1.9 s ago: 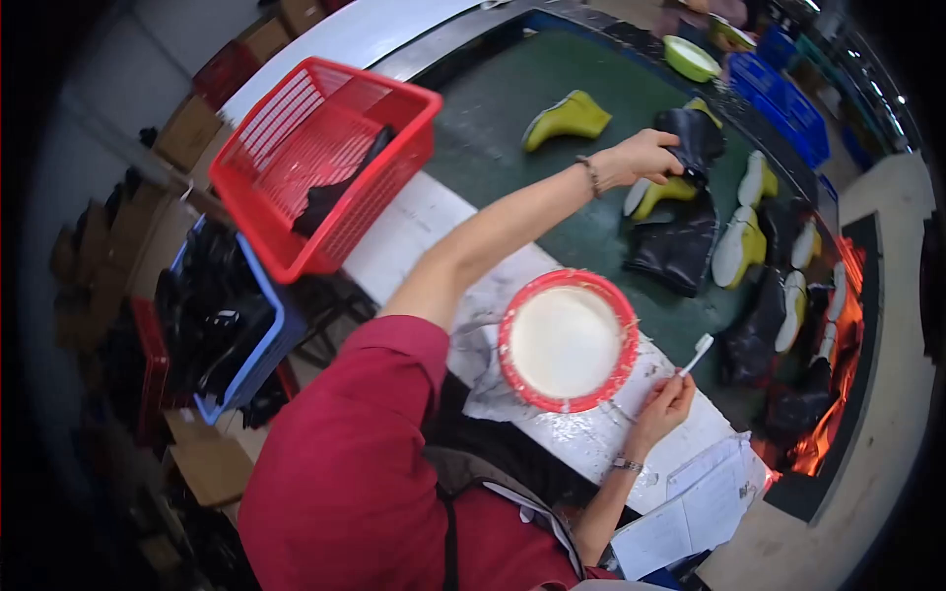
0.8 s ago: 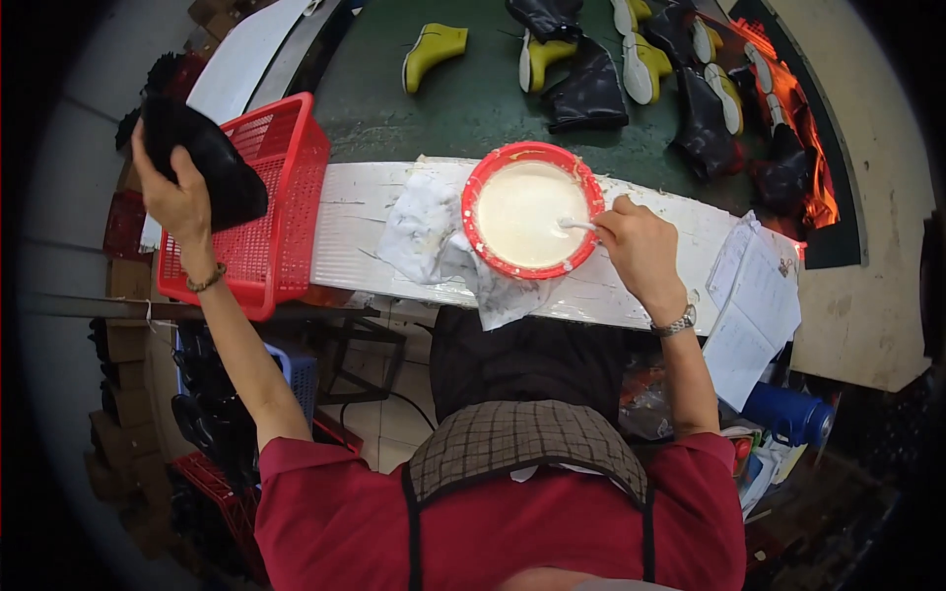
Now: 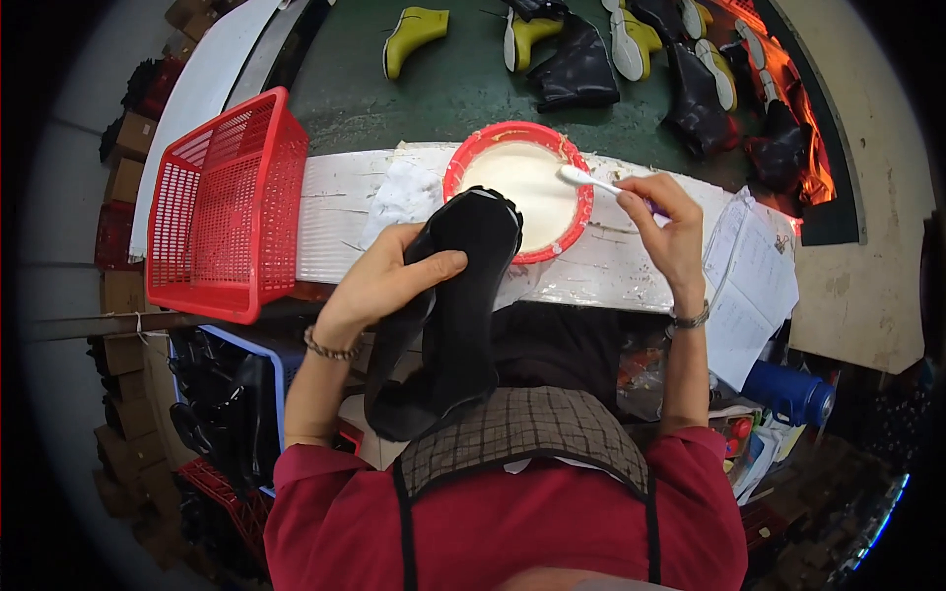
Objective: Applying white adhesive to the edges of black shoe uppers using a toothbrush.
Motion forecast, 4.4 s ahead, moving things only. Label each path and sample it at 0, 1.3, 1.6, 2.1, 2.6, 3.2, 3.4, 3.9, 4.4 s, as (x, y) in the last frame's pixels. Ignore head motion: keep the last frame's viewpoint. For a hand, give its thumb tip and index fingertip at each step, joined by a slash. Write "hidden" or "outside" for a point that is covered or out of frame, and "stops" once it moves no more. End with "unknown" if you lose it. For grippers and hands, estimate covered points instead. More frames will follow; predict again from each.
white and purple toothbrush: (609, 188) (602, 211) (602, 211) (602, 211) (571, 200) (549, 139) (541, 145) (465, 132) (458, 215)
black shoe upper: (455, 303) (392, 154) (422, 100) (362, 148) (413, 168) (447, 170) (446, 154) (408, 139) (317, 135)
left hand: (461, 257)/(469, 252) (360, 114)/(360, 85) (391, 190)/(349, 86) (404, 246)/(314, 170) (421, 275)/(346, 174) (434, 288)/(377, 176) (434, 267)/(375, 167) (395, 194)/(339, 144) (382, 196)/(337, 167)
right hand: (624, 197)/(624, 188) (481, 237)/(489, 153) (414, 224)/(426, 203) (610, 200)/(610, 169) (583, 206)/(581, 192) (593, 180)/(597, 158) (594, 185)/(596, 168) (580, 186)/(585, 161) (542, 252)/(546, 224)

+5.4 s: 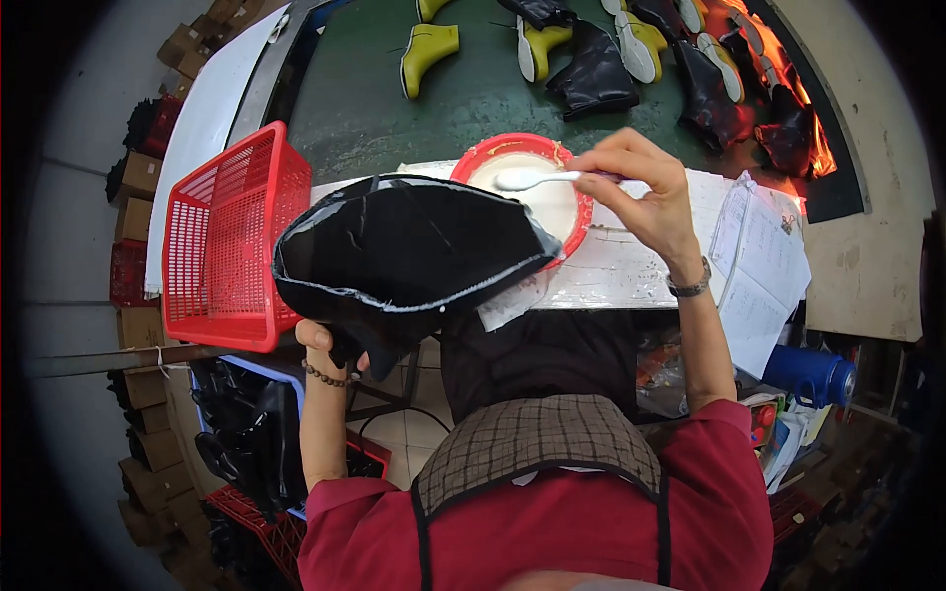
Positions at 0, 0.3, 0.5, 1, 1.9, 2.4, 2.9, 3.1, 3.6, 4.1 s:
white and purple toothbrush: (562, 177) (575, 196) (570, 179) (559, 182) (519, 171) (551, 101) (629, 153) stops
black shoe upper: (406, 259) (384, 254) (405, 257) (407, 254) (477, 281) (464, 232) (495, 52) (489, 61) (501, 75) (501, 75)
black shoe upper: hidden hidden hidden hidden hidden hidden hidden hidden (216, 464) (154, 460)
left hand: (344, 338)/(369, 284) (309, 311)/(325, 290) (309, 310)/(335, 287) (313, 354)/(343, 307) (375, 340)/(434, 292) (391, 301)/(432, 256) (485, 89)/(471, 66) (472, 106)/(463, 78) (252, 461)/(212, 452) (168, 478)/(147, 479)
right hand: (581, 183)/(579, 165) (585, 201)/(585, 184) (579, 188)/(578, 172) (571, 188)/(567, 169) (552, 172)/(548, 158) (571, 125)/(562, 116) (636, 175)/(630, 174) (637, 165)/(629, 166) (635, 164)/(632, 159) (636, 163)/(632, 159)

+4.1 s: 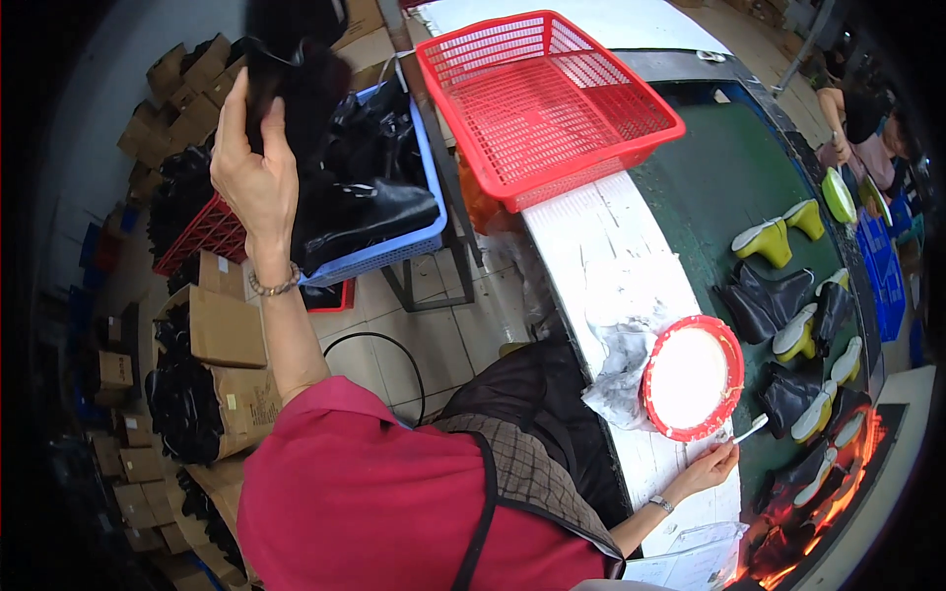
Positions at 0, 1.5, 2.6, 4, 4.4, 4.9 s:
white and purple toothbrush: (741, 437) (730, 414) (717, 357) (695, 432) (687, 427) (685, 429)
black shoe upper: (764, 301) (764, 301) (764, 301) (764, 301) (746, 311) (749, 315)
black shoe upper: (296, 81) (621, 355) (670, 289) (653, 223) stops
left hand: (278, 107)/(264, 76) (647, 353)/(655, 336) (697, 285)/(701, 261) (783, 304)/(789, 275) (773, 315)/(782, 281) (772, 313)/(798, 297)
right hand: (732, 444)/(733, 438) (723, 435)/(728, 428) (687, 362)/(703, 358) (710, 445)/(697, 440) (703, 437)/(694, 439) (701, 437)/(694, 441)

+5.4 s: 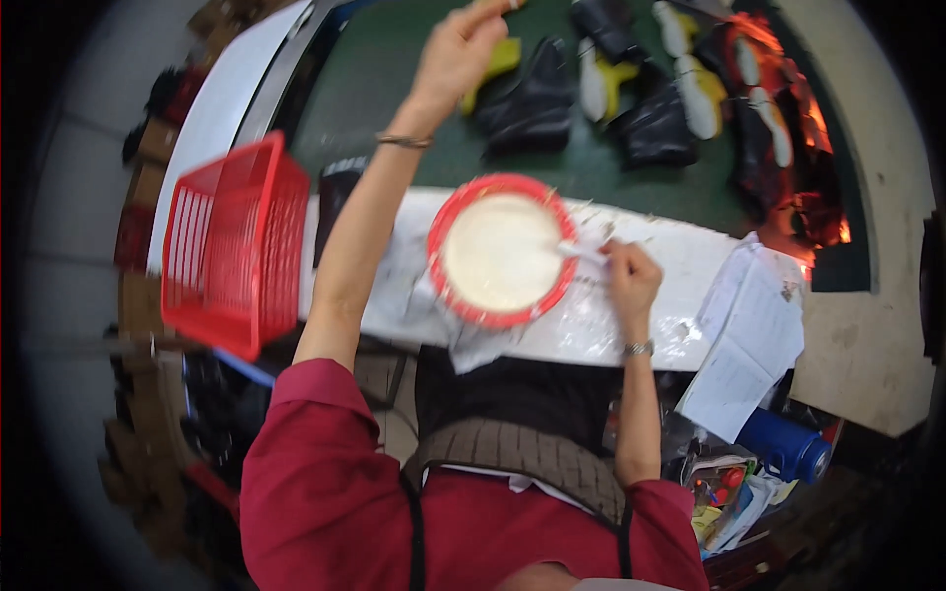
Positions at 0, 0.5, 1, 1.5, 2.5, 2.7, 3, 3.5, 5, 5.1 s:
white and purple toothbrush: (587, 254) (595, 250) (596, 231) (550, 276) (538, 294) (570, 243) (546, 289) (548, 284) (483, 258) (477, 260)
black shoe upper: (338, 199) (338, 199) (338, 199) (324, 217) (410, 233) (429, 230) (413, 236) (407, 218) (483, 342) (486, 345)
left hand: (495, 33)/(507, 9) (389, 308)/(392, 263) (354, 279)/(308, 230) (322, 286)/(290, 230) (403, 315)/(340, 261) (416, 307)/(344, 254) (392, 286)/(335, 252) (377, 270)/(341, 230) (407, 365)/(426, 346) (411, 368)/(434, 346)
right hand: (614, 247)/(606, 253) (614, 237)/(604, 247) (611, 243)/(607, 250) (569, 286)/(575, 278) (557, 304)/(558, 286) (584, 273)/(587, 253) (572, 301)/(578, 280) (564, 300)/(564, 290) (514, 254)/(510, 237) (509, 254)/(504, 236)

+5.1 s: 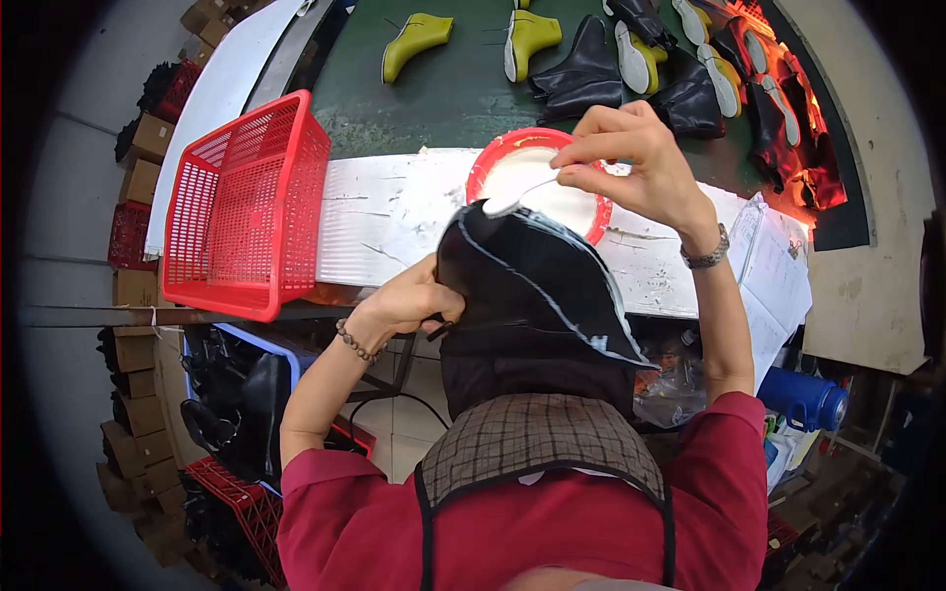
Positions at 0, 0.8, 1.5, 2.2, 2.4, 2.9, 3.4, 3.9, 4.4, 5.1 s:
white and purple toothbrush: (541, 185) (609, 201) (652, 148) (674, 145) (656, 143) (645, 166) (659, 163) (557, 155) (592, 192) (617, 182)
black shoe upper: (535, 284) (459, 203) outside (580, 11) stops
black shoe upper: hidden hidden hidden hidden (187, 446) (204, 439) (181, 436) (485, 332) (491, 362) (466, 316)
left hand: (456, 309)/(479, 287) (400, 260)/(412, 232) (523, 24)/(519, 25) (508, 23)/(508, 36) (258, 223)/(295, 225) (269, 429)/(211, 427) (149, 431)/(137, 440) (504, 252)/(562, 309) (518, 372)/(541, 332) (507, 275)/(497, 270)
right hand: (572, 179)/(568, 163) (619, 208)/(619, 193) (648, 173)/(647, 170) (674, 164)/(665, 162) (661, 157)/(653, 151) (653, 169)/(649, 179) (667, 164)/(659, 173) (559, 217)/(541, 173) (592, 216)/(604, 204) (634, 195)/(634, 183)

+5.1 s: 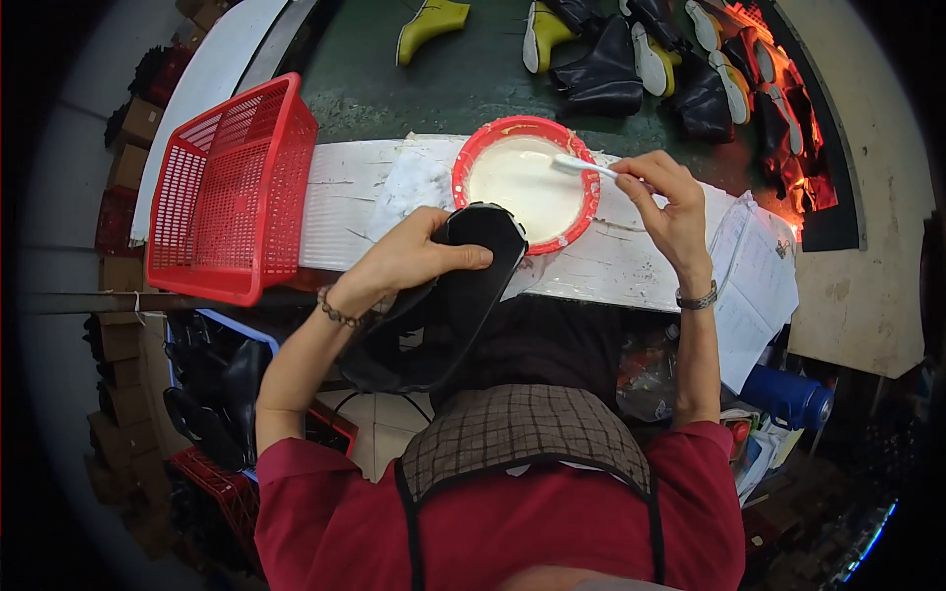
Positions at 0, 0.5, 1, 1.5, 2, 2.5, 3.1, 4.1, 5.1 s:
white and purple toothbrush: (602, 170) (551, 182) (575, 198) (588, 189) (590, 191) (606, 148) (577, 196) (580, 184) (571, 168)
black shoe upper: (443, 295) (433, 227) (376, 159) (382, 155) (405, 119) (499, 182) (484, 109) (417, 128) (445, 227)
left hand: (487, 258)/(478, 254) (455, 167)/(446, 162) (381, 102)/(357, 94) (352, 230)/(358, 152) (362, 204)/(362, 147) (425, 250)/(421, 197) (436, 178)/(406, 119) (360, 187)/(342, 156) (367, 273)/(381, 243)
right hand: (618, 183)/(618, 171) (568, 190)/(569, 174) (589, 199)/(591, 193) (604, 203)/(610, 190) (602, 204)/(607, 198) (618, 161)/(621, 150) (593, 210)/(599, 186) (595, 191)/(596, 187) (594, 174)/(592, 162)

